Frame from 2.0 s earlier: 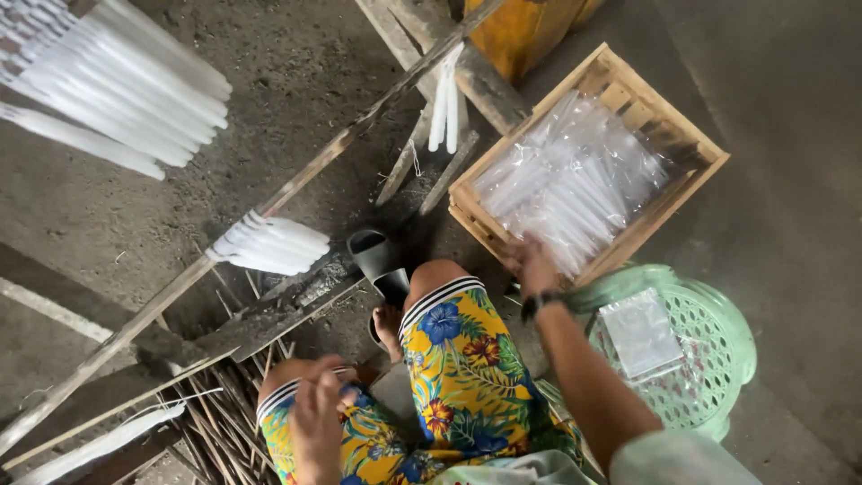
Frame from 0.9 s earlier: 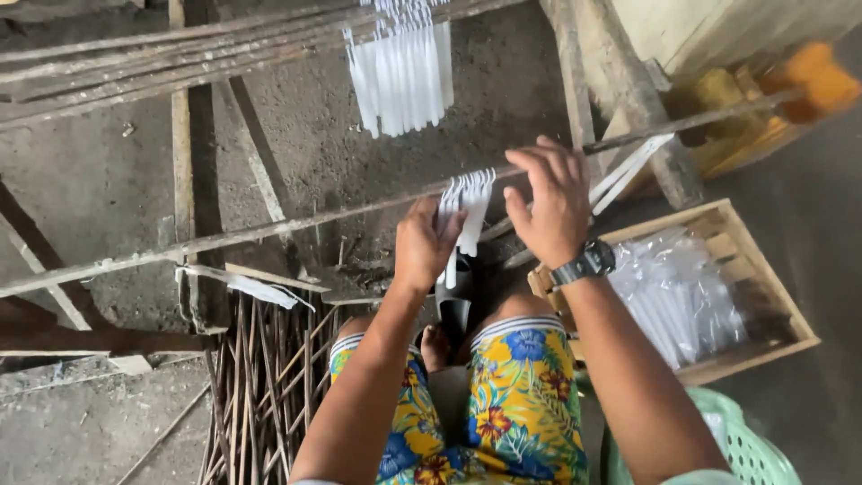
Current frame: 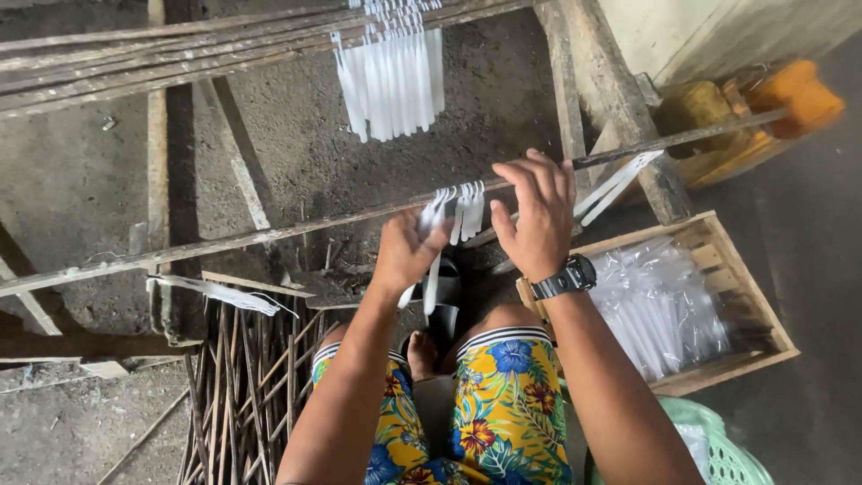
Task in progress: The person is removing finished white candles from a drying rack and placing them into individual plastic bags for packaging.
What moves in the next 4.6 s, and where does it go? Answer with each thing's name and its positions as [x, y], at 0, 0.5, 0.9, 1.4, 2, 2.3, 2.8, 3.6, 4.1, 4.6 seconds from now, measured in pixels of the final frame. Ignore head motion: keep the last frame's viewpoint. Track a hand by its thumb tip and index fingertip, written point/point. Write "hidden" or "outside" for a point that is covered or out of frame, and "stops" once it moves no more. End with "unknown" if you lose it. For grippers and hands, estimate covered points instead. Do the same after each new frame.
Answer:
long thin wooden stick: [418, 202] [401, 204] [384, 218] [390, 213] [397, 211] [401, 207] [366, 173] [369, 152] [371, 157] [379, 144]
bunch of white candles: [431, 249] [347, 295] [322, 313] [312, 293] [285, 281] [284, 314] [115, 349] [75, 372] outside outside
bunch of white candles: [469, 213] [469, 213] [469, 213] [469, 213] [469, 213] [476, 204] [450, 246] [469, 239] [459, 238] [488, 238]
left hand: [453, 227]/[440, 236] [334, 246]/[330, 241] [315, 238]/[324, 252] [293, 236]/[299, 230] [242, 244]/[245, 241] [249, 246]/[260, 253] [30, 216]/[60, 217] outside outside outside
right hand: [495, 201]/[498, 167] [496, 207]/[496, 170] [412, 218]/[402, 193] [370, 228]/[361, 210] [367, 228]/[361, 211] [369, 226]/[361, 210] [362, 195]/[361, 178] [379, 192]/[378, 169] [380, 195]/[377, 171] [393, 191]/[392, 167]

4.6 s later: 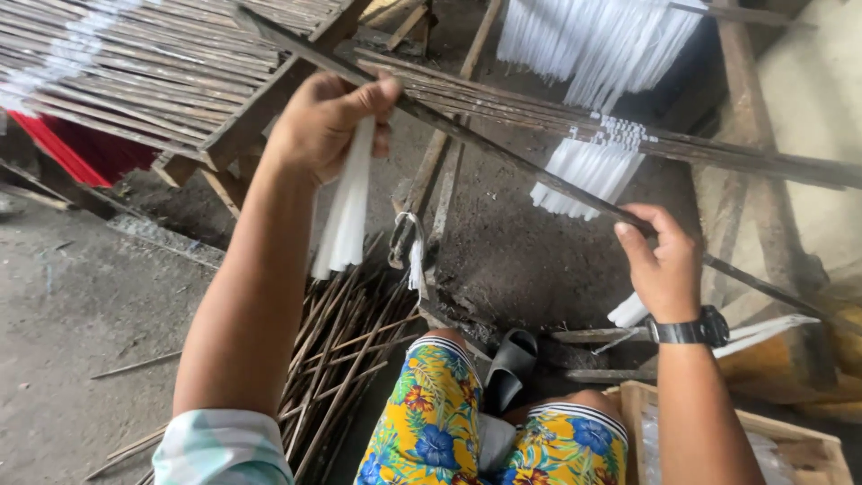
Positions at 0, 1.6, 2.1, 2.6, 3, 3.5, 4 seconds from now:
long thin wooden stick: [593, 202] [594, 196] [593, 199] [606, 201] [612, 282] [591, 255] [591, 255]
bunch of white candles: [350, 195] [321, 139] [290, 140] [237, 158] [420, 432] [480, 461] [559, 418]
bunch of white candles: [630, 309] [622, 298] [618, 298] [637, 308] [600, 319] [630, 302] [630, 302]
left hand: [391, 89]/[373, 88] [310, 40]/[311, 47] [308, 42]/[300, 43] [173, 52]/[189, 38] [436, 331]/[444, 350] outside [557, 429]/[564, 423]
right hand: [622, 225]/[624, 212] [619, 222]/[626, 208] [624, 224]/[629, 210] [640, 229]/[645, 215] [597, 276]/[603, 257] outside outside

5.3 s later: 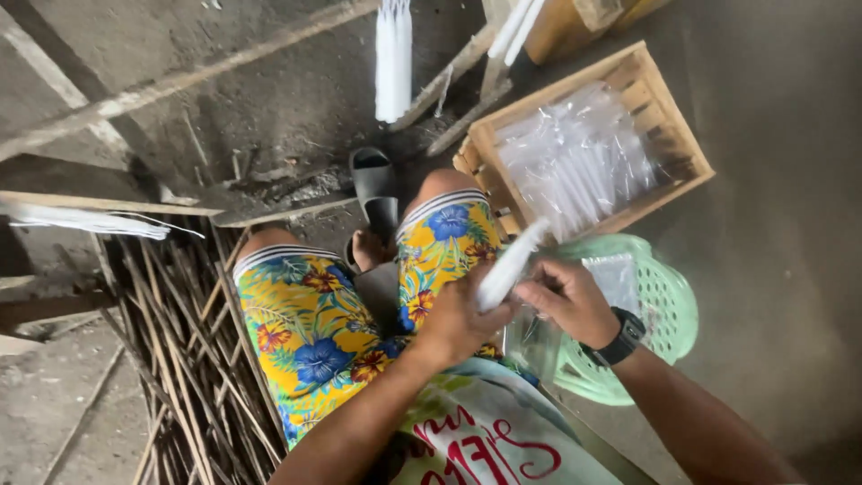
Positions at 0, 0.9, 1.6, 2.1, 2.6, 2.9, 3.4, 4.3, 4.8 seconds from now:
bunch of white candles: [501, 276] [353, 273] [294, 249] [365, 248] [365, 245] [320, 245] [366, 312] [360, 294] [364, 254]
clear plastic bag: [528, 330] [420, 306] [410, 268] [402, 296] [398, 282] [384, 274] [390, 249] [369, 208] [365, 224]
left hand: [519, 311]/[504, 273] [389, 277]/[383, 277] [334, 259]/[317, 257] [400, 271]/[391, 259] [383, 275]/[364, 254] [360, 271]/[351, 258] [388, 341]/[395, 339] [374, 272]/[390, 284] [347, 258]/[372, 262]
right hand: [519, 286]/[528, 293] [556, 253]/[532, 247] [450, 247]/[449, 261] [405, 250]/[414, 263] [395, 268]/[400, 275] [404, 255]/[415, 265] [409, 235]/[411, 234] [349, 247]/[342, 246] [362, 241]/[356, 241]

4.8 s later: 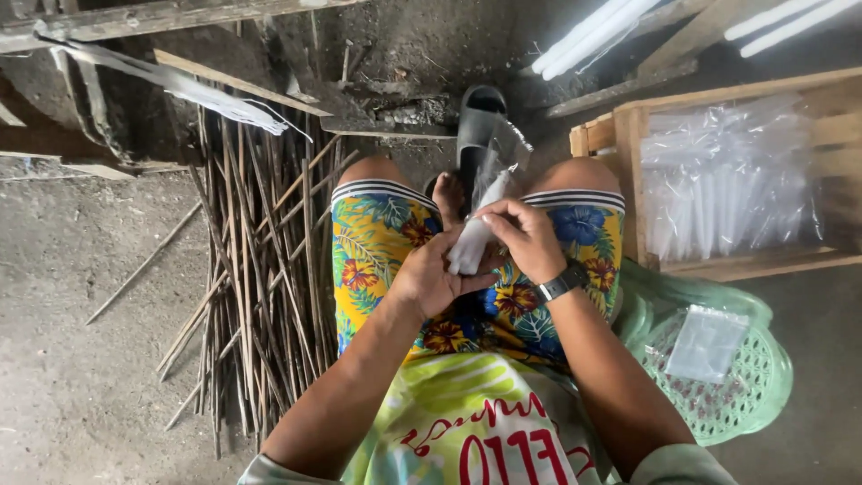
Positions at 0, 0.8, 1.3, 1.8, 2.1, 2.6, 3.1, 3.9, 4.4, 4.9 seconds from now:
bunch of white candles: [478, 229] [551, 188] [669, 217] [727, 146] [719, 126] [710, 137] stops
clear plastic bag: [490, 195] [564, 173] [665, 214] [728, 144] [723, 122] [711, 133] stops
clear plastic bag: [706, 345] [706, 345] [706, 345] [706, 345] [706, 345] [706, 345] [706, 345] [507, 300] [487, 300] [560, 368]
left hand: [461, 228]/[479, 237] [477, 209]/[480, 224] [690, 250]/[678, 218] [527, 245]/[516, 223] [514, 234]/[497, 225] [485, 241]/[479, 218] [503, 255]/[492, 237] [565, 352]/[564, 321] [493, 317]/[485, 315] [611, 473]/[618, 400]
right hand: [485, 217]/[477, 214] [540, 256]/[535, 251] [687, 203]/[680, 193] [723, 148]/[728, 143] [701, 128]/[691, 129] [833, 310]/[827, 304] [737, 377]/[756, 373] [538, 347]/[541, 342] [552, 331]/[554, 325] [591, 415]/[604, 413]

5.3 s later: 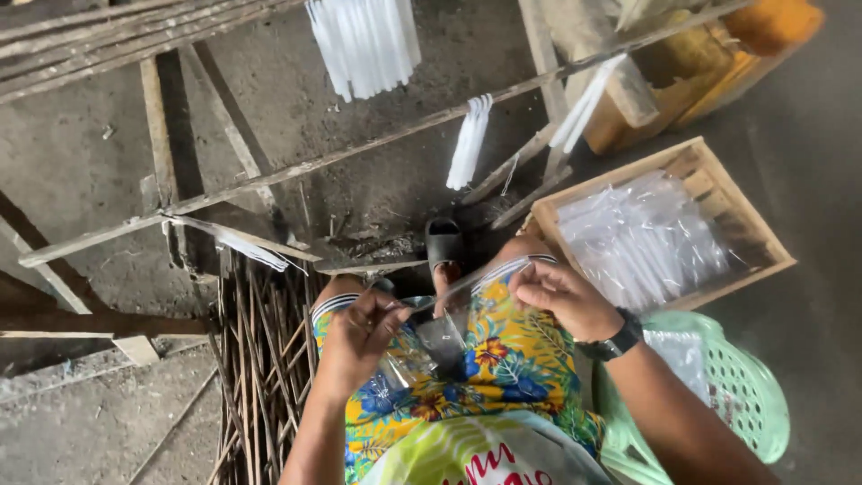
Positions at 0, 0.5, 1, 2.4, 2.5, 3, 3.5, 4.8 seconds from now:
long thin wooden stick: [424, 124] [424, 124] [425, 123] [386, 92] [381, 87] [383, 74] [368, 80] [416, 102]
bunch of white candles: [469, 143] [469, 143] [470, 158] [300, 210] [288, 203] [253, 194] [163, 236] outside
clear plastic bag: [444, 323] [512, 233] [506, 143] [405, 174] [389, 165] [393, 154] [398, 132] [450, 147]
left hand: [405, 316]/[399, 319] [405, 224]/[394, 216] [482, 108]/[488, 137] [317, 174]/[314, 186] [300, 165]/[298, 166] [169, 82]/[188, 94] [49, 114]/[82, 154] outside
right hand: [521, 292]/[513, 291] [525, 220]/[542, 227] [510, 114]/[519, 108] [378, 129]/[403, 128] [367, 127]/[392, 126] [378, 109]/[401, 109] [379, 103]/[408, 107] [436, 117]/[447, 120]

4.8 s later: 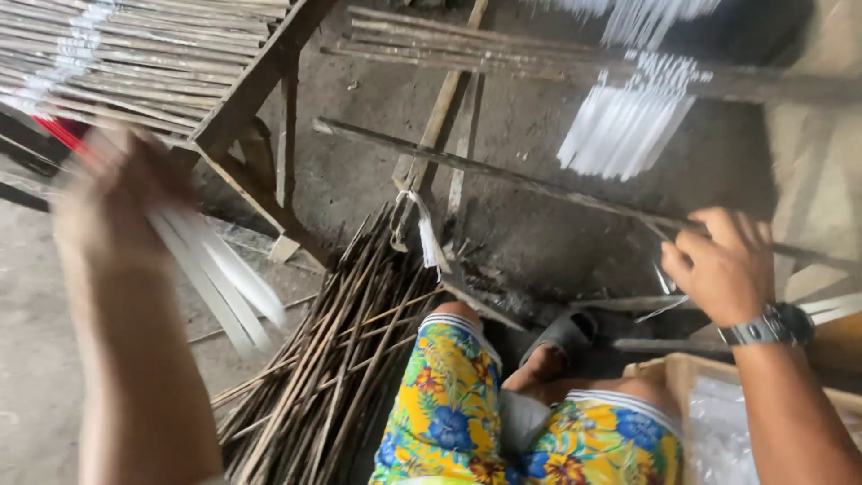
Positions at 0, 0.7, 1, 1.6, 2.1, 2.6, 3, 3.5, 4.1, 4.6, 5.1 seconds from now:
long thin wooden stick: [660, 222] [680, 156] [494, 199] hidden hidden hidden hidden hidden hidden hidden hidden
bunch of white candles: [209, 269] [258, 324] [191, 408] [288, 438] [493, 470] [565, 376] [567, 365] [583, 354] [542, 390] [550, 385] [526, 355]
clear plastic bag: [653, 269] [509, 268] [479, 321] [596, 392] [580, 396] [569, 408] [579, 405] [574, 394] [565, 420] [570, 414] [562, 392]
left hand: [181, 164]/[126, 140] [434, 259]/[407, 214] [329, 325]/[308, 337] [292, 351]/[289, 369] [522, 418]/[528, 422] [572, 404]/[559, 381] [579, 394]/[580, 368] [588, 371]/[574, 361] [579, 419]/[567, 420] [569, 407]/[565, 409] [551, 374]/[547, 375]
right hand: [673, 246]/[684, 254] [504, 208]/[511, 229] [483, 333]/[476, 327] [622, 387]/[612, 381] [613, 397]/[617, 400] [591, 398]/[590, 394] [607, 394]/[603, 395] [600, 391]/[599, 387] [572, 379]/[573, 395] [582, 386]/[595, 418] [582, 396]/[591, 378]

